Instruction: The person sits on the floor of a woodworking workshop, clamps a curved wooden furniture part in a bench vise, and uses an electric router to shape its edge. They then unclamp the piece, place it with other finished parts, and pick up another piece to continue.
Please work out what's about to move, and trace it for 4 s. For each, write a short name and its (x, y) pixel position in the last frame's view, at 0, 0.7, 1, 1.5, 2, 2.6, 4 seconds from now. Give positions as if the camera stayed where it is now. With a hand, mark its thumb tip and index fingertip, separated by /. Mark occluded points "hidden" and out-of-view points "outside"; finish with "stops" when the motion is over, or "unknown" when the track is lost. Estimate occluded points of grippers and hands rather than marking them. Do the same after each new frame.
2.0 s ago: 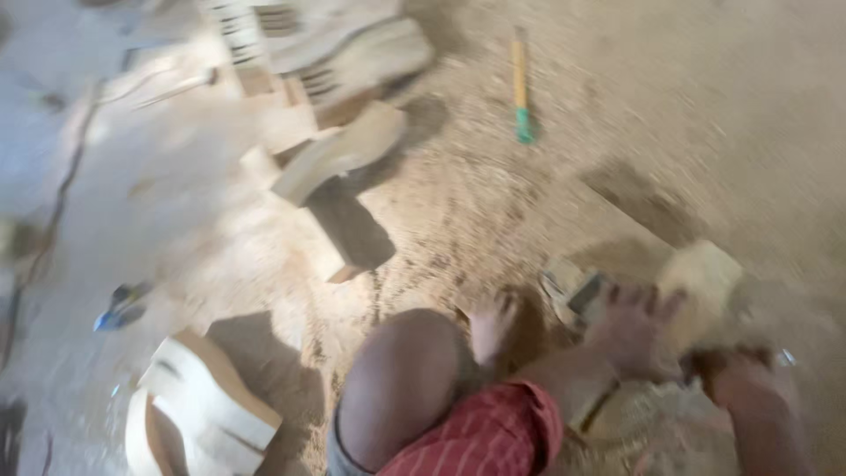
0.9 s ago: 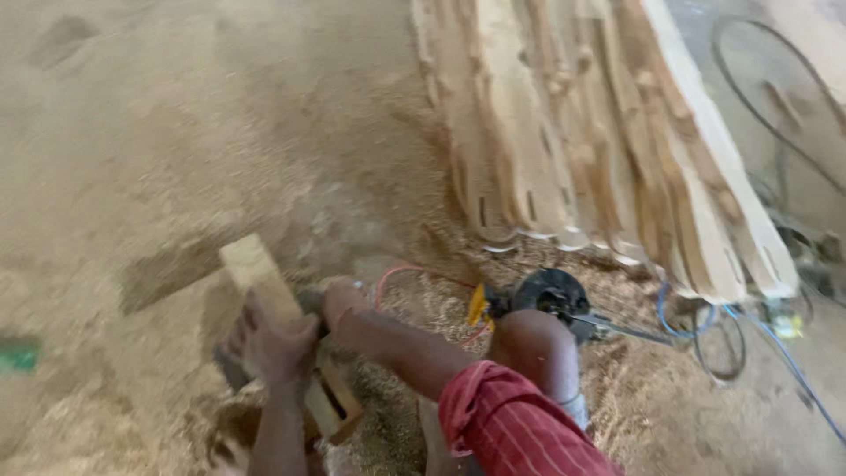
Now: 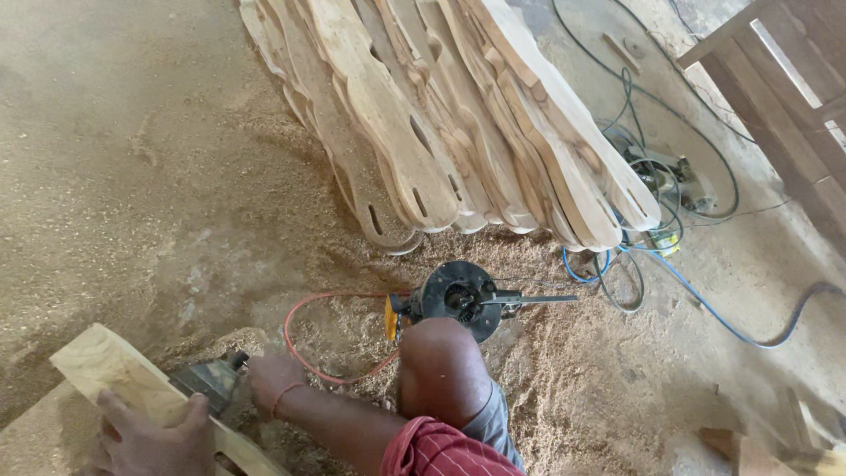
metal vise handle rod: hidden hidden hidden (253, 363) (246, 325) (245, 336) (214, 338)
right hand: (258, 402)/(261, 385) (249, 365)/(251, 364) (270, 385)/(269, 377) (243, 377)/(240, 360) (231, 336)/(229, 337) (221, 344)/(221, 350) (215, 355)/(216, 350)

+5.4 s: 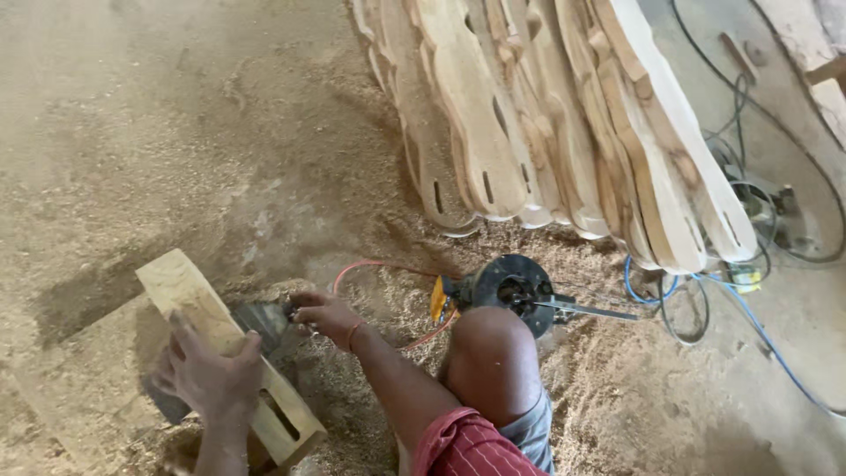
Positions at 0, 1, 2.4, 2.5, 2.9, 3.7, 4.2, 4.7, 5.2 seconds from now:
curved wooden leg with a slot: (230, 354) (230, 354) (215, 346) (212, 349) outside (78, 456) (127, 424) (161, 422) (190, 474)
metal vise handle rod: (293, 312) (323, 331) (373, 225) (363, 223) (336, 239) (254, 321) (288, 314) (263, 353) outside
left hand: (252, 339)/(171, 311) (252, 337)/(169, 312) (275, 383)/(276, 374) (273, 389)/(266, 376) (170, 471)/(136, 431) outside (49, 453)/outside (132, 447)/(168, 424) outside/(156, 470)
right hand: (287, 313)/(277, 293) (315, 341)/(319, 339) (363, 221)/(365, 234) (351, 222)/(348, 232) (325, 243)/(327, 253) (225, 336)/(224, 299) (255, 375)/(251, 303) (245, 421)/(237, 361) outside

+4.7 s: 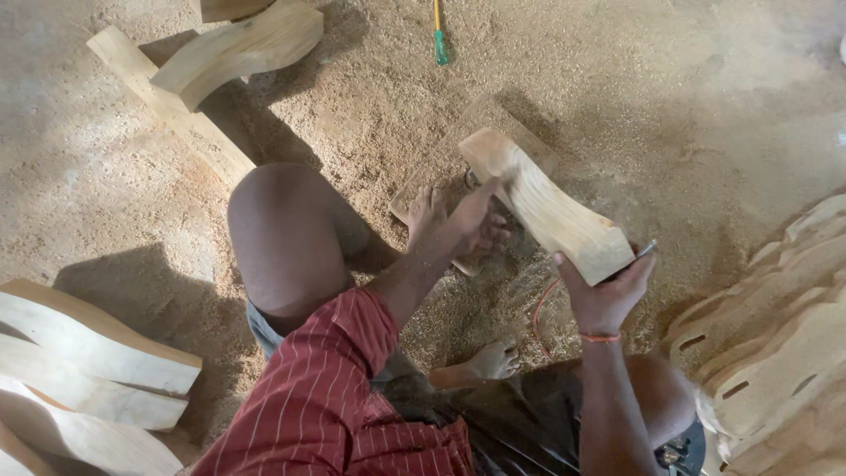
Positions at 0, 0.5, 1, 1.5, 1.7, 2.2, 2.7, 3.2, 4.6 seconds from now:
curved wooden leg with a slot: (546, 205) (457, 224) (451, 215) (437, 215) (435, 202) (390, 180) (306, 70) stops
metal vise handle rod: (634, 257) (500, 304) (602, 258) (578, 246) (570, 241) (559, 222) (544, 230) (526, 223) (524, 234)
left hand: (498, 190)/(490, 202) (457, 218)/(445, 203) (429, 214)/(489, 214) (414, 207)/(477, 210) (412, 200)/(468, 198) (367, 156)/(379, 157) (260, 124)/(287, 119) (183, 135)/(162, 129) (145, 341)/(91, 378)
right hand: (559, 256)/(624, 242) (486, 307)/(506, 273) (587, 246)/(593, 256) (567, 240)/(571, 242) (559, 239)/(564, 241) (550, 226)/(558, 225) (533, 231)/(539, 227) (512, 220)/(516, 212) (502, 241)/(505, 235)

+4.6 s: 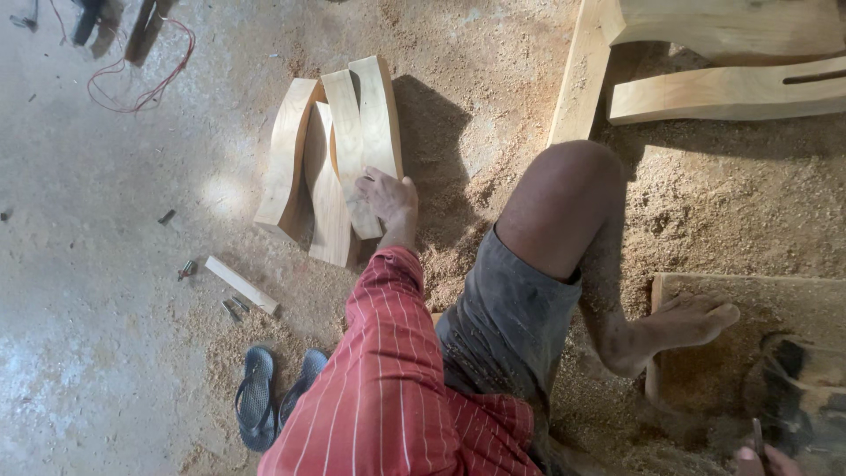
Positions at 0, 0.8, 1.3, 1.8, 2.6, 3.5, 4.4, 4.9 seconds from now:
curved wooden leg without a slot: (378, 130) (425, 196) (415, 93) (703, 122) (746, 462) (716, 356) (793, 433) (785, 431)
metal vise handle rod: (759, 443) (752, 443) (775, 442) outside outside hidden (618, 444) (614, 436)
left hand: (407, 178)/(365, 169) (449, 255)/(409, 238) (448, 157)/(409, 147) (574, 257)/(586, 172) (627, 439)/(696, 395) outside (717, 443)/(683, 428) (699, 444)/(687, 405)
right hand: (726, 420)/(731, 414) (735, 428)/(751, 426) (763, 426)/(771, 427) outside outside (667, 470)/(675, 410) (716, 455)/(700, 417) (719, 462)/(690, 410)

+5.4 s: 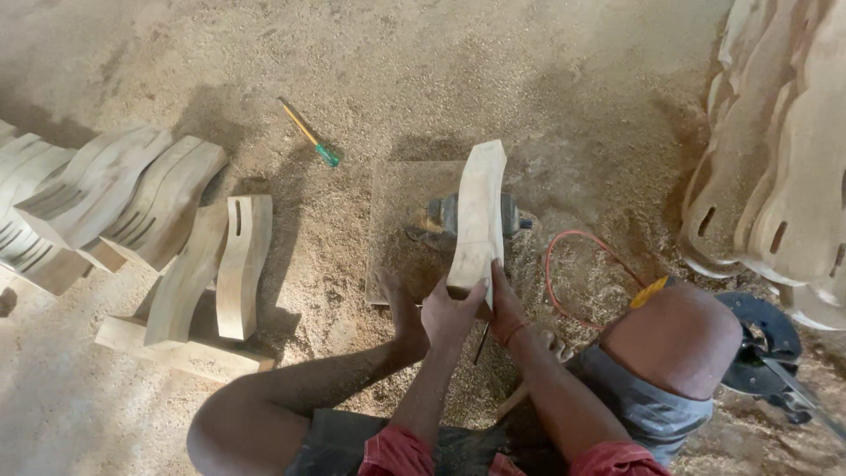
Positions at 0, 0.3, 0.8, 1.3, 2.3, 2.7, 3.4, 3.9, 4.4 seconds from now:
curved wooden leg without a slot: (478, 225) (480, 217) (482, 219) (481, 224) (493, 215) (493, 222) (485, 221) stops
metal vise handle rod: (482, 340) (482, 341) (487, 335) (506, 350) (611, 421) (572, 343) (541, 279) (532, 270) (528, 262)
left hand: (486, 283)/(463, 279) (502, 286)/(467, 277) (508, 283)/(467, 259) (486, 271)/(462, 247) (504, 272)/(477, 242) (499, 289)/(476, 254) (489, 300)/(466, 266) stops
right hand: (498, 260)/(473, 263) (502, 254)/(463, 260) (502, 259)/(487, 261) (503, 277)/(503, 290) (604, 322)/(587, 337) (777, 314)/(758, 282) (551, 292)/(548, 282) (534, 278)/(533, 268) (528, 266)/(522, 262)

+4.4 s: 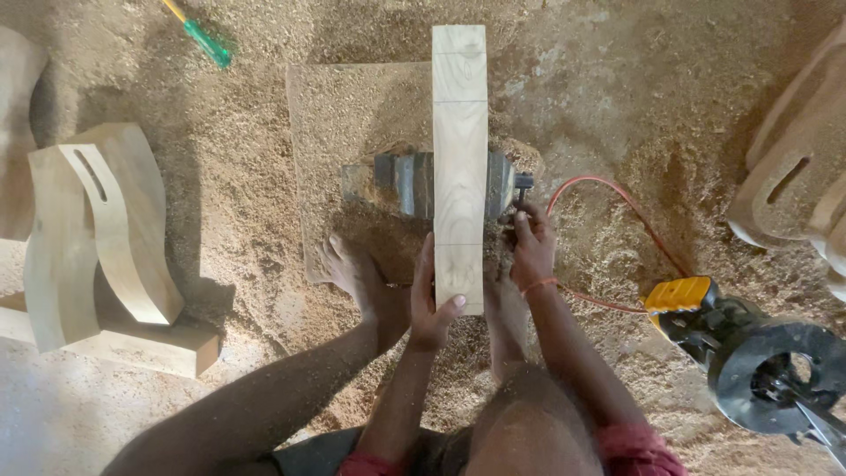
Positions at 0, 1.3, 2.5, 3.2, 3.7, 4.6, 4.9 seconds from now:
metal vise handle rod: (520, 205) (554, 179) (526, 220) (518, 130) (564, 76) (517, 207) (513, 197)
left hand: (461, 301)/(432, 235) (461, 301)/(432, 238) (460, 302)/(432, 239) (460, 301)/(431, 235) (397, 258)/(372, 221) (487, 184)/(447, 119) (487, 180)/(449, 118)
right hand: (519, 211)/(512, 202) (588, 216)/(572, 217) (520, 247)/(525, 236) (516, 97)/(519, 111) (618, 97)/(598, 106) (516, 215)/(502, 229) (511, 199)/(495, 205)

